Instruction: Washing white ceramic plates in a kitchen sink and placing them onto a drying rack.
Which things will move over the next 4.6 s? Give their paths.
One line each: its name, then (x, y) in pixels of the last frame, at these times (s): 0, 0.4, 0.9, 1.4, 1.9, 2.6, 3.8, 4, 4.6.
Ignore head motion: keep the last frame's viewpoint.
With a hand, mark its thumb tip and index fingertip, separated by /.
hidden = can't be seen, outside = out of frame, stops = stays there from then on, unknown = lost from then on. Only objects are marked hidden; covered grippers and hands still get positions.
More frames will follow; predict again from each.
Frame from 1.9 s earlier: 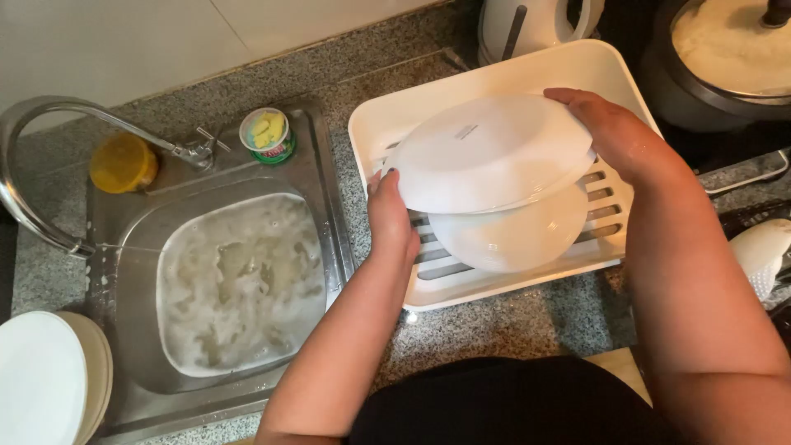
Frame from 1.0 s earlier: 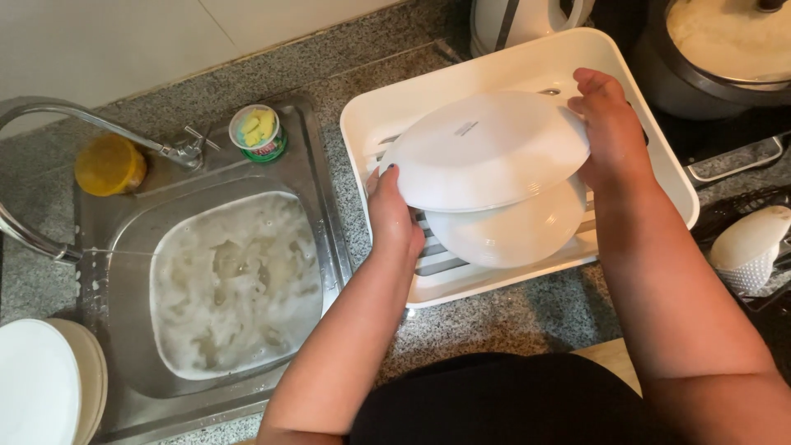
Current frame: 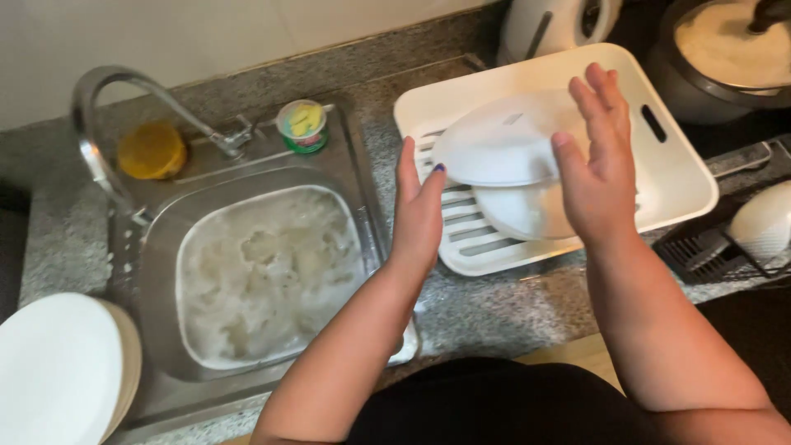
white ceramic dinner plate: (49, 373) (49, 373) (70, 374) (86, 369) (92, 345) (94, 346) (108, 346) (94, 349) (230, 291)
left hand: (440, 171)/(412, 138) (235, 253)/(217, 207) (22, 374)/outside outside outside outside (6, 389)/(11, 404) outside (143, 310)/(148, 290)
right hand: (557, 141)/(572, 85) (235, 260)/(209, 233) (106, 324)/(107, 302) (118, 308)/(114, 283) (95, 278)/(94, 269) (98, 278)/(95, 264) (98, 278)/(97, 267) (97, 277)/(96, 268) (229, 225)/(224, 211)

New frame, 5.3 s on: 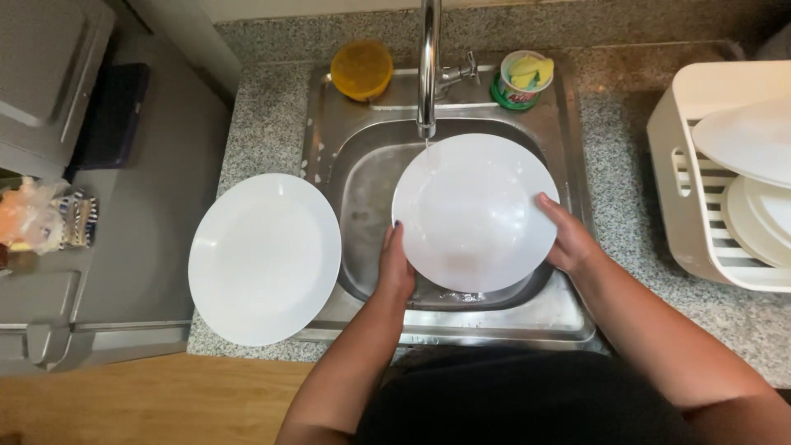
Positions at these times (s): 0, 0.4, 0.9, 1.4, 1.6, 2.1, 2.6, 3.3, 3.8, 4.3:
white ceramic dinner plate: (475, 213) (450, 209) (453, 193) (448, 196) (442, 197) (450, 184) (459, 192) (430, 199) (434, 183) (440, 181)
left hand: (399, 222)/(406, 214) (377, 225)/(397, 212) (376, 223)/(395, 209) (382, 223)/(408, 209) (380, 225)/(407, 209) (389, 224)/(409, 212) (390, 220)/(411, 214) (369, 226)/(393, 209) (368, 223)/(390, 210) (376, 222)/(398, 213)
right hand: (541, 195)/(519, 196) (522, 181)/(498, 192) (537, 175)/(506, 174) (525, 183)/(499, 190) (511, 190)/(492, 192) (521, 179)/(496, 175) (534, 177)/(503, 173) (495, 205)/(483, 197) (497, 199)/(487, 184) (510, 190)/(499, 174)

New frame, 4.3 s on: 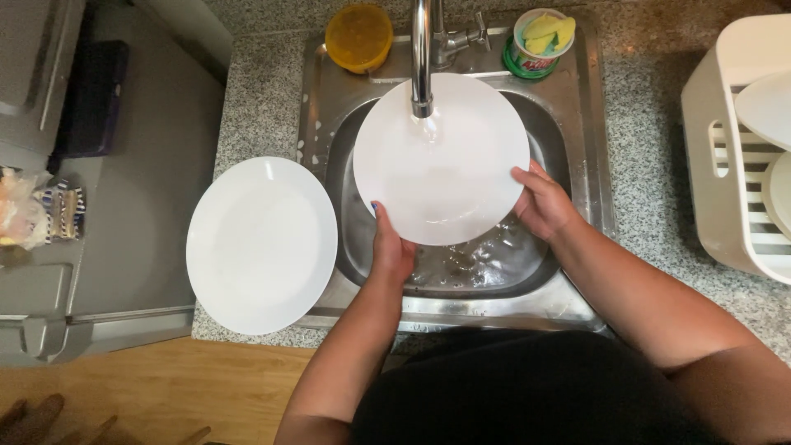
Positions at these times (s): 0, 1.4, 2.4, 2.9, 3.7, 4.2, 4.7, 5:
white ceramic dinner plate: (441, 159) (483, 216) (456, 182) (454, 186) (459, 204) (445, 191) (471, 203) (440, 182)
left hand: (374, 204)/(398, 194) (394, 210)/(409, 194) (370, 205)/(396, 188) (377, 202)/(407, 191) (377, 203)/(415, 191) (414, 221)/(429, 207) (425, 229)/(434, 214) (406, 217)/(418, 202)
right hand: (515, 169)/(504, 151) (532, 164)/(530, 154) (532, 158)/(511, 146) (535, 153)/(511, 150) (528, 150)/(505, 147) (456, 214)/(451, 174) (412, 198)/(391, 169) (471, 140)/(484, 117)

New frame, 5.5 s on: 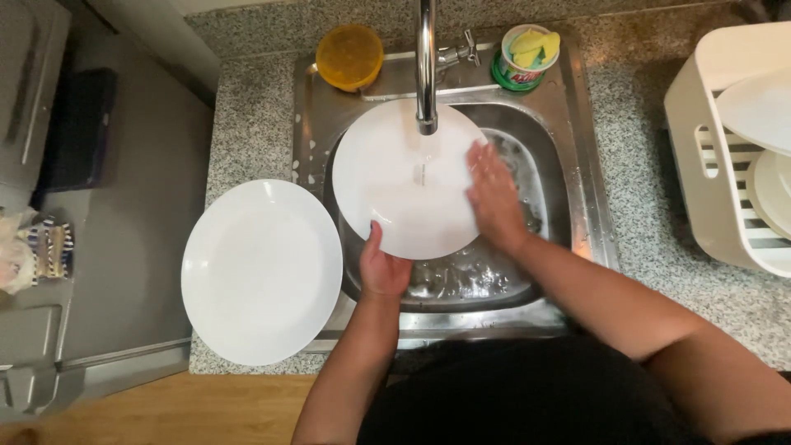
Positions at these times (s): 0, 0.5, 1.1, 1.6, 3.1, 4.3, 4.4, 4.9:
white ceramic dinner plate: (414, 179) (472, 196) (468, 198) (472, 192) (433, 180) (414, 176) (420, 177) (424, 178)
left hand: (373, 221)/(393, 203) (377, 216)/(407, 201) (403, 226)/(423, 216) (413, 223)/(433, 229) (380, 221)/(402, 209) (370, 222)/(393, 206) stops
right hand: (464, 191)/(469, 152) (539, 132)/(530, 145) (533, 168)/(532, 141) (543, 161)/(539, 126) (444, 219)/(427, 184) (460, 216)/(449, 173) (460, 222)/(461, 174) (477, 235)/(466, 200)

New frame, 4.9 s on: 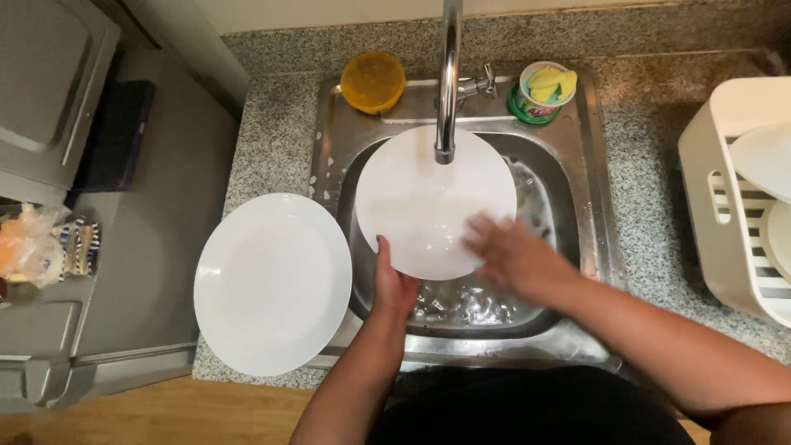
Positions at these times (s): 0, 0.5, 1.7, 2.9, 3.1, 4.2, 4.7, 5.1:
white ceramic dinner plate: (436, 201) (478, 236) (458, 205) (452, 222) stops
left hand: (378, 239)/(404, 226) (398, 240)/(426, 232) (377, 235)/(415, 225) (372, 238)/(403, 223) (373, 238)/(400, 225) (370, 238)/(399, 222) (368, 238)/(392, 224) (367, 240)/(394, 226)
right hand: (485, 261)/(476, 226) (437, 238)/(428, 195) (534, 184)/(529, 162) (509, 191)/(502, 159) (448, 269)/(433, 232) (509, 208)/(519, 189) (515, 216)/(532, 186) (513, 215)/(529, 185)

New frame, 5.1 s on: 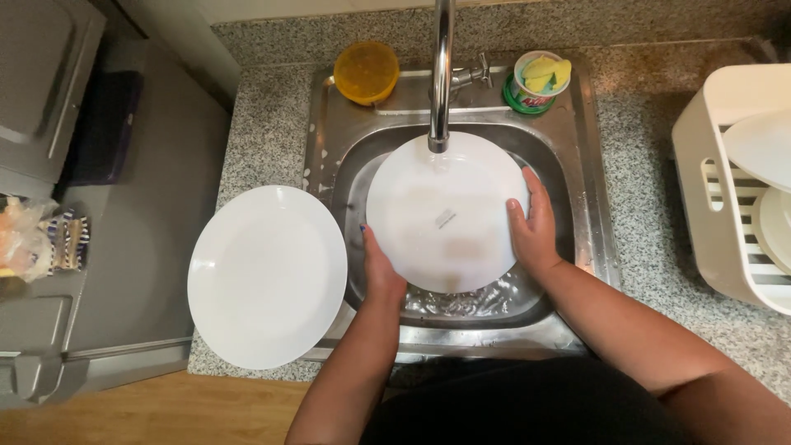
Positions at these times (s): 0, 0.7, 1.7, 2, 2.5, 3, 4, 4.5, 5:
white ceramic dinner plate: (447, 213) (486, 239) (632, 193) outside (758, 149) (741, 165) outside outside outside
left hand: (364, 230)/(390, 216) (405, 237)/(426, 233) (533, 190)/(546, 166) (732, 136)/(745, 125) (728, 132)/(730, 130) (719, 157)/(683, 148) outside/(757, 142) (624, 224)/(613, 177) (485, 248)/(486, 198)
right hand: (510, 203)/(525, 172) (556, 227)/(560, 199) outside outside outside outside outside (691, 247)/(693, 190) (504, 258)/(504, 207)

